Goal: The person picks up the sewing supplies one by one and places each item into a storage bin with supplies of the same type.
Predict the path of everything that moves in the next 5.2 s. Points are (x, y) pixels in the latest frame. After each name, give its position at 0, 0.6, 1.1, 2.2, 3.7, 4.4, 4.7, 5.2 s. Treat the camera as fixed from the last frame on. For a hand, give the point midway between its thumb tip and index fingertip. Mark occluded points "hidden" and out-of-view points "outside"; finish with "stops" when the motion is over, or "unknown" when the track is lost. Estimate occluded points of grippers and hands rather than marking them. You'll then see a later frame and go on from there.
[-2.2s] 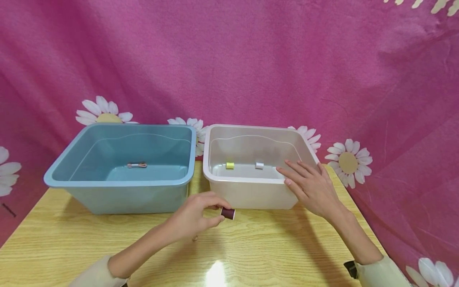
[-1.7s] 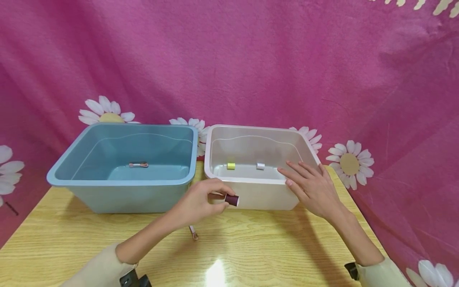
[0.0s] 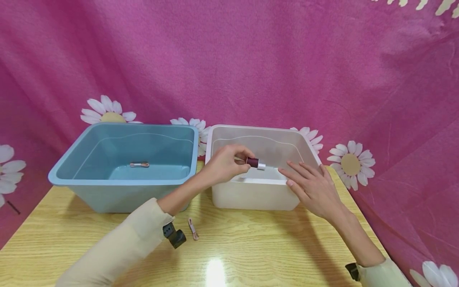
dark maroon thread spool: (252, 162) (254, 155) (259, 152) (255, 146) (256, 151) (256, 151) (256, 151) (256, 158)
left hand: (253, 163) (256, 155) (261, 152) (257, 147) (258, 151) stops

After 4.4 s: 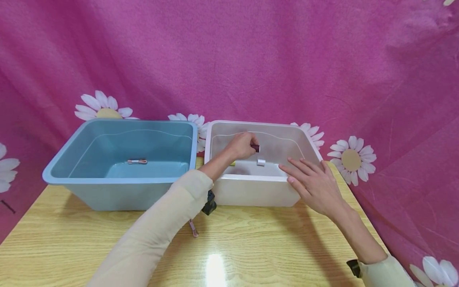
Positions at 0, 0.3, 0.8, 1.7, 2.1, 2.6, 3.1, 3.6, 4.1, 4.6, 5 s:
dark maroon thread spool: (256, 147) (256, 148) (256, 155) (254, 162) stops
left hand: (257, 148) (257, 148) (257, 147) (259, 145) (260, 144) (261, 142) (263, 147) (261, 156) (252, 169) (236, 189) (223, 204)

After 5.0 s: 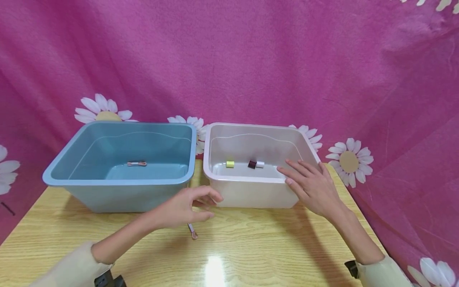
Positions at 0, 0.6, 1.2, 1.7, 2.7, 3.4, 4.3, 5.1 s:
pinkish embroidery floss skein with white label: (191, 230) (191, 230) (192, 230) (191, 230) (191, 230) (193, 231) (196, 227) (182, 212)
left hand: (222, 206) (207, 221) (198, 228) (197, 227) (197, 225) (197, 228) (198, 225) (184, 209)

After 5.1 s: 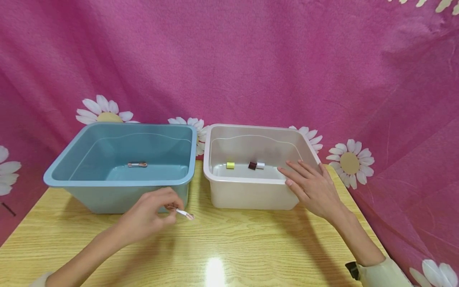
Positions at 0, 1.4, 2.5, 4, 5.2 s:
pinkish embroidery floss skein with white label: (181, 212) (150, 182) (140, 155) (146, 155) (146, 158)
left hand: (184, 210) (154, 181) (146, 158) (153, 156) (152, 160)

